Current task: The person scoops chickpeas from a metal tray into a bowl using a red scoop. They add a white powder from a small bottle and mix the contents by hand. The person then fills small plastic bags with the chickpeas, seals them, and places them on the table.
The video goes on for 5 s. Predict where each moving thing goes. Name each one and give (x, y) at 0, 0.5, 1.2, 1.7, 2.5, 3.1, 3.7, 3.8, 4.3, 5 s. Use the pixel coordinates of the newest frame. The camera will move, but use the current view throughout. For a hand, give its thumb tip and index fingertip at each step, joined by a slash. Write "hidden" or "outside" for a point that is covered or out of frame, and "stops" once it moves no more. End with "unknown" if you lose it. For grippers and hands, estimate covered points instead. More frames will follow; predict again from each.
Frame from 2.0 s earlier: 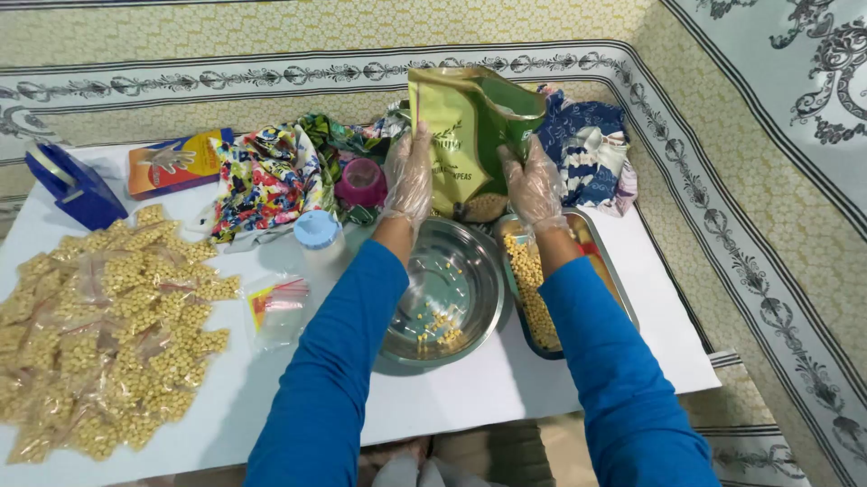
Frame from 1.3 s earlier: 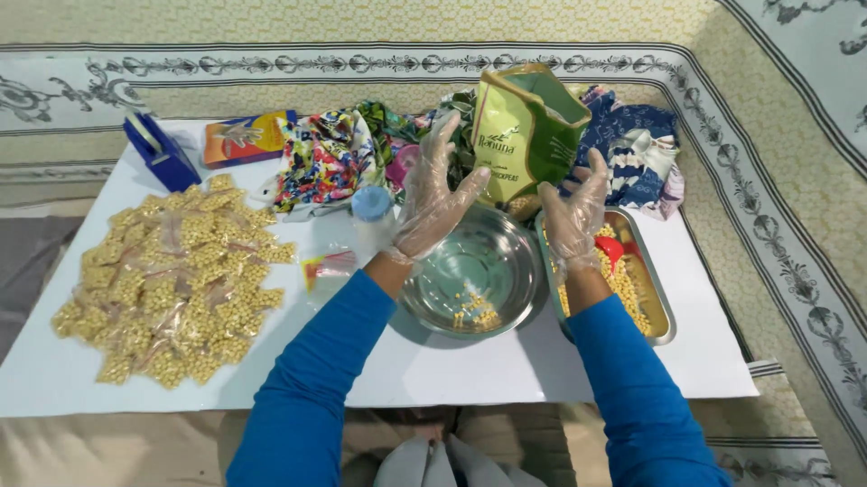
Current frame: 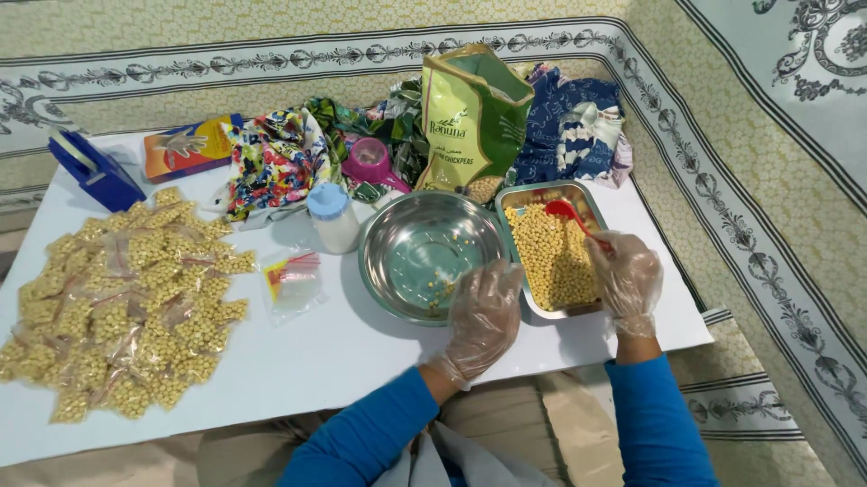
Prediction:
red plastic scoop: (573, 219) (561, 222) (566, 234) (585, 238) (581, 230) (545, 205) (570, 252) (573, 255) (563, 225) (594, 240)
left hand: (510, 293)/(520, 267) (532, 308)/(535, 279) (536, 320)/(538, 298) (407, 232)/(395, 204) (394, 232)/(388, 214) (394, 235)/(388, 219) stops
right hand: (583, 237)/(593, 237) (590, 235)/(597, 233) (594, 250)/(584, 250) (609, 251)/(598, 257) (661, 207)/(637, 219) (577, 231)/(564, 236) (622, 242)/(600, 255) (629, 238)/(616, 245) (632, 215)/(620, 215) (608, 248)/(604, 251)

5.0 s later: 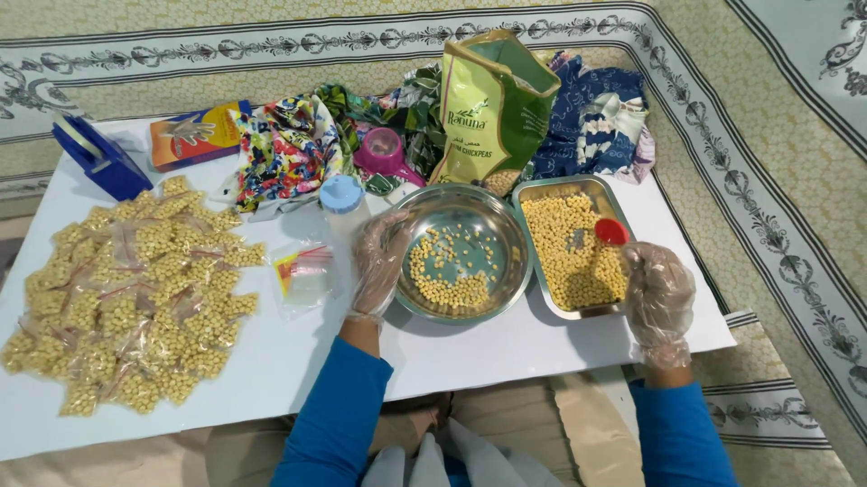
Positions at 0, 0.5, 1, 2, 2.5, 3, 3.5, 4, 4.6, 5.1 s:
red plastic scoop: (615, 238) (599, 269) (594, 258) (599, 201) (575, 253) (589, 248) (502, 239) (603, 259) (603, 248) (512, 227)
left hand: (406, 228)/(405, 213) (407, 229)/(405, 215) (405, 228)/(403, 215) (406, 230)/(403, 213) (406, 227)/(405, 215) (404, 227)/(401, 215) (408, 225)/(407, 217) (409, 227)/(411, 223) (405, 229)/(408, 222) (372, 232)/(373, 224)
right hand: (629, 246)/(624, 250) (652, 240)/(636, 254) (644, 240)/(640, 229) (642, 242)/(629, 217) (605, 271)/(608, 256) (638, 229)/(620, 236) (512, 263)/(502, 253) (603, 271)/(600, 269) (659, 232)/(643, 238) (515, 274)/(507, 262)

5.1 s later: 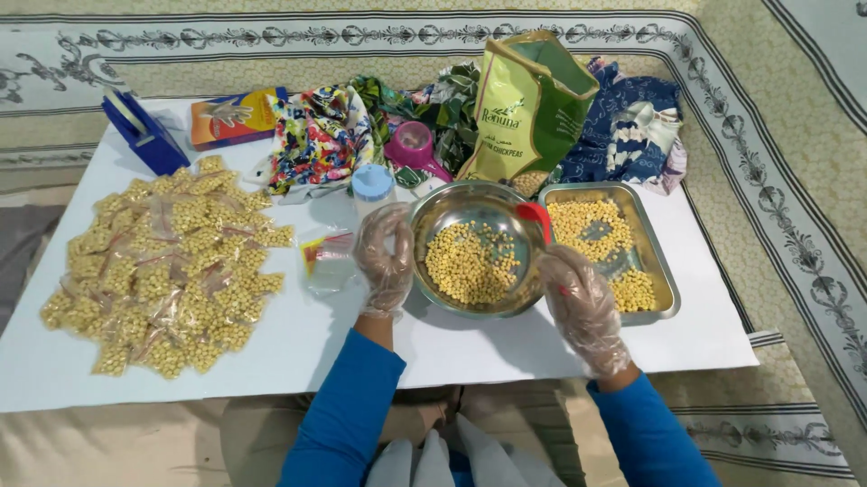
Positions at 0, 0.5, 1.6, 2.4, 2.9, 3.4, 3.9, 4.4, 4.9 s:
red plastic scoop: (543, 225) (594, 235) stops
small white powder bottle with blue cap: (375, 195) (375, 195) (364, 192) (469, 202) (482, 187) (467, 193) (468, 205) (404, 203) (368, 210)
left hand: (405, 219)/(407, 211) (313, 236)/(297, 221) (378, 207)/(345, 170) (456, 235)/(444, 174) (474, 216)/(463, 183) (460, 228)/(441, 175) (441, 224)/(431, 178) (433, 223)/(397, 155) (392, 210)/(357, 175)
right hand: (543, 271)/(536, 258) (643, 262)/(619, 235) (369, 211)/(376, 197) (459, 176)/(472, 173) (444, 204)/(503, 143) (432, 207)/(487, 149) (431, 210)/(474, 151) (395, 156)/(395, 180) (394, 194)/(387, 185)

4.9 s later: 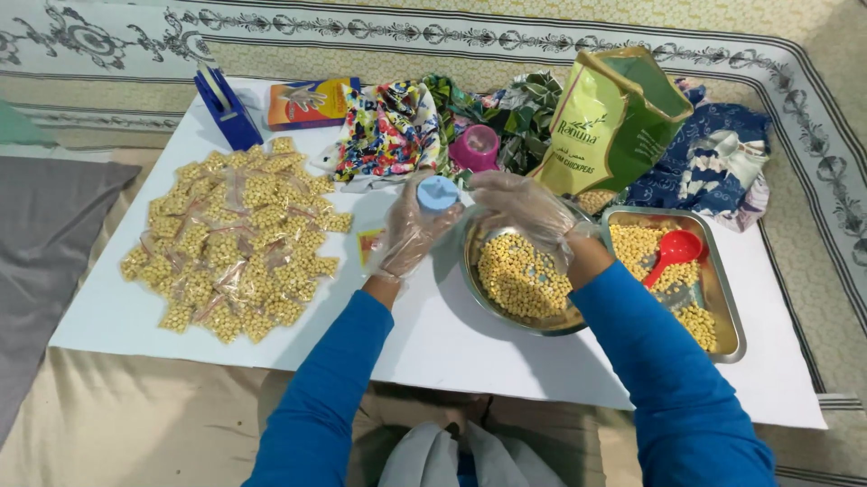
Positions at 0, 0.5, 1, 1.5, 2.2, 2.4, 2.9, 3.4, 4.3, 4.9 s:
left hand: (461, 211)/(432, 172) (523, 248)/(528, 222) (528, 314)/(510, 269) (520, 256)/(513, 259) (514, 306)/(508, 261) (515, 290)/(512, 278) (517, 245)/(517, 240) (497, 311)/(506, 266) (522, 245)/(535, 230) (512, 279)/(509, 263)
right hand: (474, 196)/(465, 187) (495, 286)/(500, 262) (523, 333)/(535, 269) (532, 273)/(538, 270) (545, 315)/(533, 275) (507, 303)/(518, 275) (512, 251)/(524, 243) (538, 291)/(543, 269) (525, 247)/(532, 241) (521, 302)/(517, 275)

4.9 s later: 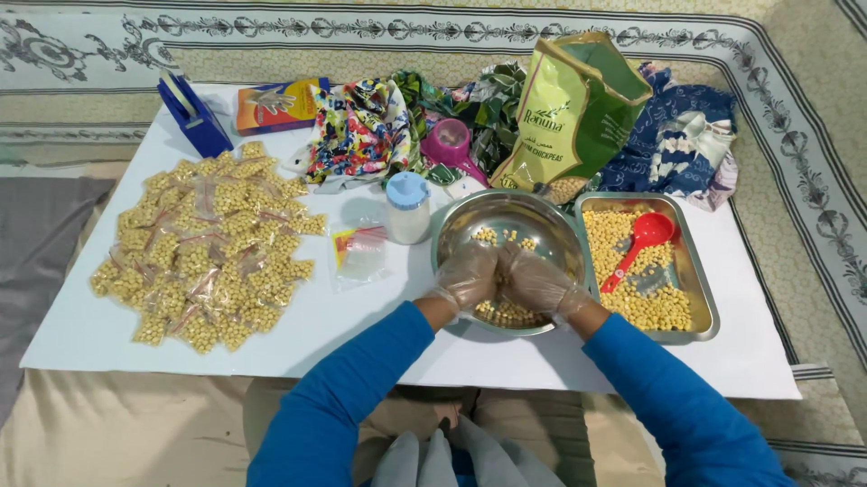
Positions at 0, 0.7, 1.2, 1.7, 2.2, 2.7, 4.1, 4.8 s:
left hand: (492, 270)/(487, 254) (489, 239)/(488, 235) (493, 291)/(492, 278) (486, 252)/(493, 236) (493, 287)/(493, 221) (491, 268)/(493, 239) (491, 258)/(498, 254) (494, 256)/(493, 209)
right hand: (501, 292)/(496, 265) (490, 242)/(498, 222) (509, 283)/(504, 251) (505, 254)/(519, 252) (491, 296)/(493, 238) (488, 295)/(494, 284) (519, 251)/(518, 249) (512, 249)/(498, 218)

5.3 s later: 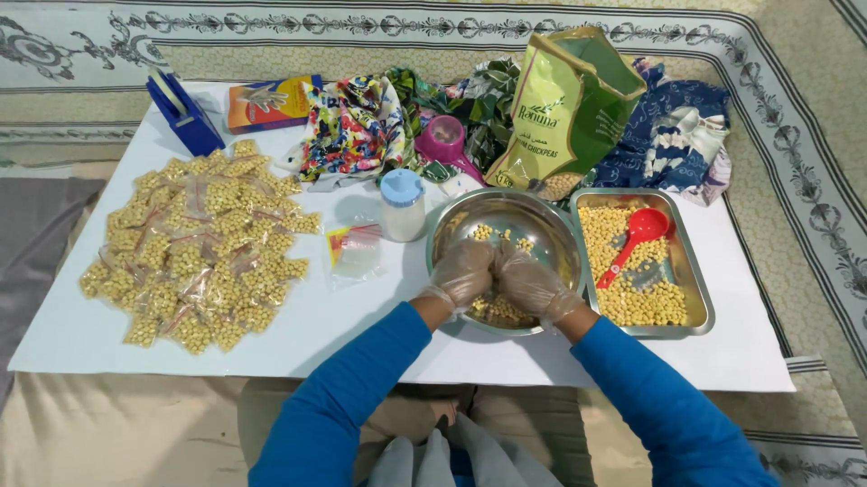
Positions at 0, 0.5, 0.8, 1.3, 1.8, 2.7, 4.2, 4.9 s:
left hand: (476, 285)/(484, 267) (492, 231)/(489, 236) (482, 273)/(489, 227) (483, 261)/(489, 255) (482, 233)/(497, 216) (500, 245)/(493, 245) (487, 228)/(494, 224) (498, 293)/(492, 256)
right hand: (497, 277)/(493, 257) (481, 233)/(494, 227) (515, 295)/(512, 234) (494, 267)/(496, 248) (502, 240)/(495, 223) (497, 271)/(505, 269) (497, 233)/(499, 233) (493, 299)/(502, 277)

